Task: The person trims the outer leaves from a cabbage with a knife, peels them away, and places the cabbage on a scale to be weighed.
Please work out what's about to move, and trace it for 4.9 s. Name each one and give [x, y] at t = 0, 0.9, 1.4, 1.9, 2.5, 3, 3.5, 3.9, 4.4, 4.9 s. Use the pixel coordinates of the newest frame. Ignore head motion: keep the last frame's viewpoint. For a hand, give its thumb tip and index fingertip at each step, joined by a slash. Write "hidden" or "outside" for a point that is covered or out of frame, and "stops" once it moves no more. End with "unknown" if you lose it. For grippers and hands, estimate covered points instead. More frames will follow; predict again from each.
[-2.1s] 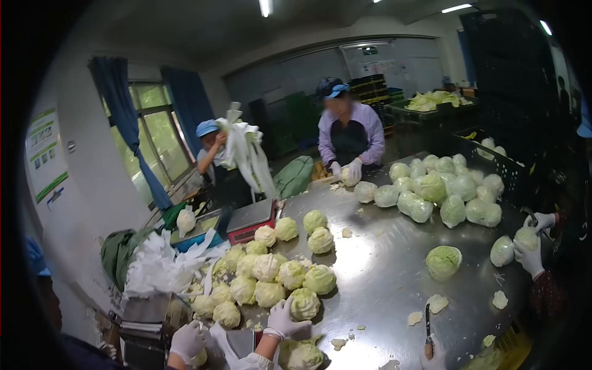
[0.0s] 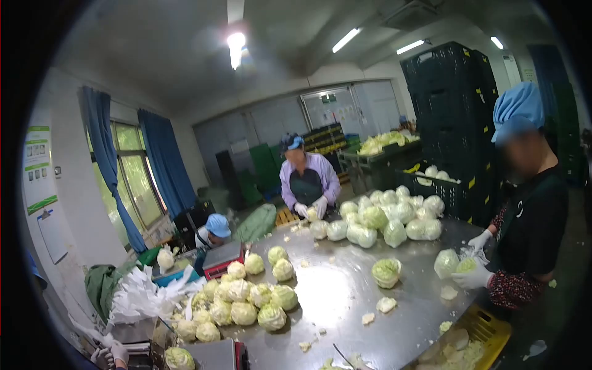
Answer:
curved knife: hidden [331, 363] outside [345, 367] [353, 348] [344, 350] [344, 368] outside outside [319, 358]
large cabbage leaf: hidden hidden hidden hidden hidden [341, 365] [362, 332] stops

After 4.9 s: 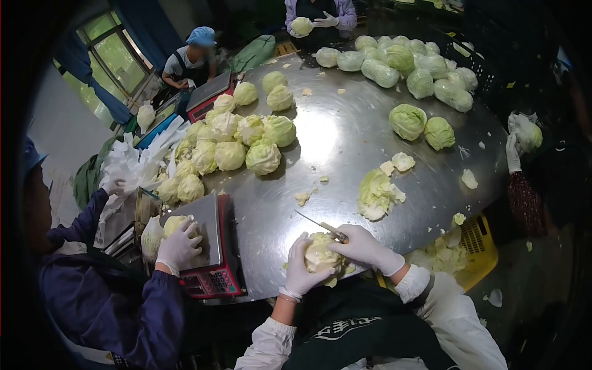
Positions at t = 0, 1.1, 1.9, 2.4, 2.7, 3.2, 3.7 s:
curved knife: [324, 227] [364, 211] [317, 245] [342, 231] [378, 229] [333, 251] [393, 218]
large pale cabbage: [324, 256] [313, 275] [318, 281] [328, 279] [311, 273] [324, 262] [326, 266]
left hand: [333, 269]/[312, 240] [332, 279]/[308, 254] [345, 282]/[316, 261] [344, 278]/[316, 253] [312, 268]/[294, 256] [318, 262]/[307, 254] [335, 283]/[306, 254]
right hand: [331, 248]/[335, 237] [361, 221]/[360, 220] [330, 269]/[333, 257] [355, 249]/[355, 242] [376, 238]/[375, 224] [339, 272]/[340, 246] [388, 238]/[386, 225]

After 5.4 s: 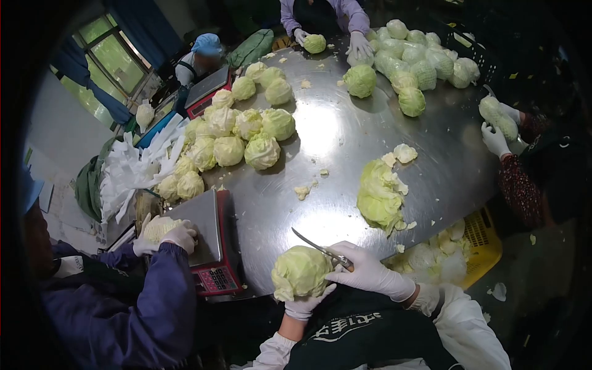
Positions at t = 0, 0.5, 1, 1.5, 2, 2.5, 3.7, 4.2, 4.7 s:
curved knife: [324, 251] [356, 270] [367, 202] [373, 148] [405, 203] [441, 250] [397, 218] [350, 230] [368, 231]
large pale cabbage: [302, 274] [251, 186] [239, 162] [230, 142] stops
small green cabbage: hidden hidden hidden hidden [477, 119] [477, 119] [325, 194] [311, 227] [351, 242]
large cabbage leaf: [380, 195] [380, 195] [380, 195] [380, 195] [414, 242] [428, 268] hidden hidden hidden
left hand: [301, 276]/[315, 258] [230, 192]/[247, 177] unknown
right hand: [330, 276]/[326, 248] [357, 303]/[353, 298] unknown

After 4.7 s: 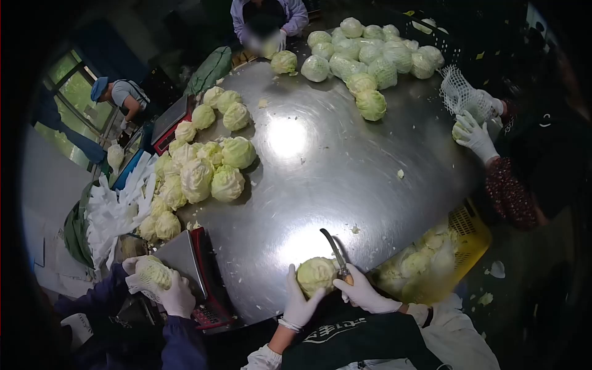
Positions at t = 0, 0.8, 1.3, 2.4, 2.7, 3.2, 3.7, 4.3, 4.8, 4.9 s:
curved knife: [338, 256] [321, 272] [313, 254] [304, 290] [354, 224] [316, 266] [309, 284] [340, 232] [308, 273] [318, 262]
small green cabbage: [316, 277] [312, 268] [313, 264] [304, 296] [297, 300] [303, 285] [305, 285] [317, 284] [304, 294] [303, 294]
left hand: [313, 282]/[300, 265] [323, 275]/[296, 261] [324, 266]/[299, 257] [318, 299]/[295, 293] [305, 303]/[283, 292] [315, 290]/[290, 274] [318, 286]/[302, 266] [324, 288]/[303, 260] [307, 293]/[290, 276] [300, 291]/[286, 278]
right hand: [334, 281]/[335, 270] [345, 288]/[333, 272] [335, 267]/[326, 251] [320, 295]/[320, 286] [359, 242]/[364, 234] [319, 290]/[321, 267] [332, 291]/[324, 268] [342, 237]/[339, 228] [323, 288]/[323, 267] [327, 276]/[326, 272]

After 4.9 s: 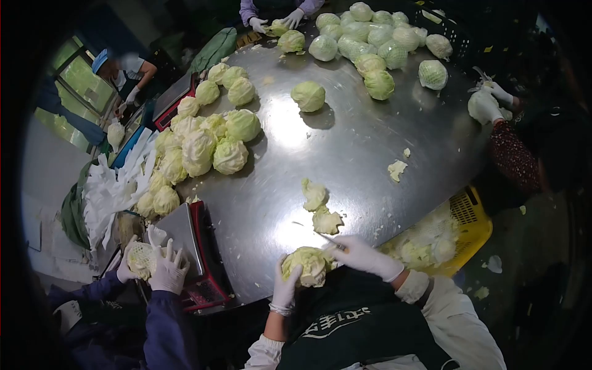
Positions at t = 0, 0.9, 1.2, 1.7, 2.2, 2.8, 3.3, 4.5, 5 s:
curved knife: [322, 236] [382, 196] [328, 219] [307, 223] [301, 237] [313, 234] [296, 275] [378, 169] [444, 212]
small green cabbage: [307, 266] [303, 257] [299, 260] [279, 255] [285, 255] [277, 261] [298, 268] [219, 194] [219, 194]
green cabbage leaf: hidden [357, 198] [366, 180] [366, 180] [366, 180] [366, 180] [366, 180] [369, 176] hidden
left hand: [302, 266]/[287, 253] [307, 274]/[285, 249] [319, 273]/[281, 247] [249, 250]/[282, 239] [261, 250]/[286, 236] [246, 252]/[281, 243] [270, 250]/[310, 257] [379, 217]/[369, 194] [325, 119]/[309, 126]
right hand: [332, 250]/[330, 246] [376, 199]/[377, 192] [331, 235]/[331, 213] [307, 249]/[303, 233] [306, 251]/[304, 235] [322, 256]/[321, 252] [323, 266]/[321, 260] [382, 188]/[384, 175] [434, 232]/[439, 221]

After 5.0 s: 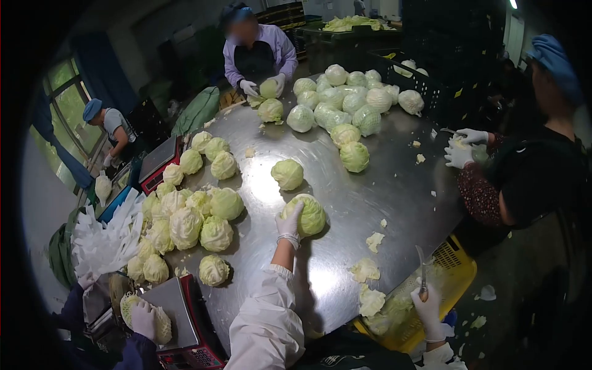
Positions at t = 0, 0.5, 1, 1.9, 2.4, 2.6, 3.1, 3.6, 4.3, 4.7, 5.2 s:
curved knife: [423, 274] [331, 317] [315, 324] [299, 317] [297, 312] [296, 291] [301, 301] [308, 311] [286, 334] [293, 338] [288, 334]
large green cabbage: [304, 216] [303, 318] [301, 324] [292, 334] [287, 329] [282, 344] [260, 350] [273, 353] [277, 359] [277, 351] [278, 341]
pale cabbage leaf: hidden hidden hidden hidden hidden [299, 315] [332, 285] [307, 299] stops
round cabbage leaf: hidden hidden hidden hidden hidden hidden hidden [312, 333] [348, 303] stops
left hand: [304, 203]/[289, 207] [312, 334]/[286, 295] [307, 328]/[280, 316] [288, 336]/[270, 317] [297, 334]/[268, 316] [286, 354]/[258, 331] [272, 356]/[240, 342] [294, 368]/[256, 346] outside/[261, 353] [303, 359]/[262, 340] [305, 345]/[267, 332]
right hand: [415, 293]/[419, 282] [342, 328]/[340, 314] [339, 338]/[339, 330] [319, 328]/[315, 313] [308, 316]/[301, 303] [311, 301]/[308, 298] [335, 297]/[340, 273] [322, 322]/[319, 316] [292, 357]/[285, 330] [306, 353]/[299, 330] [304, 334]/[296, 317]

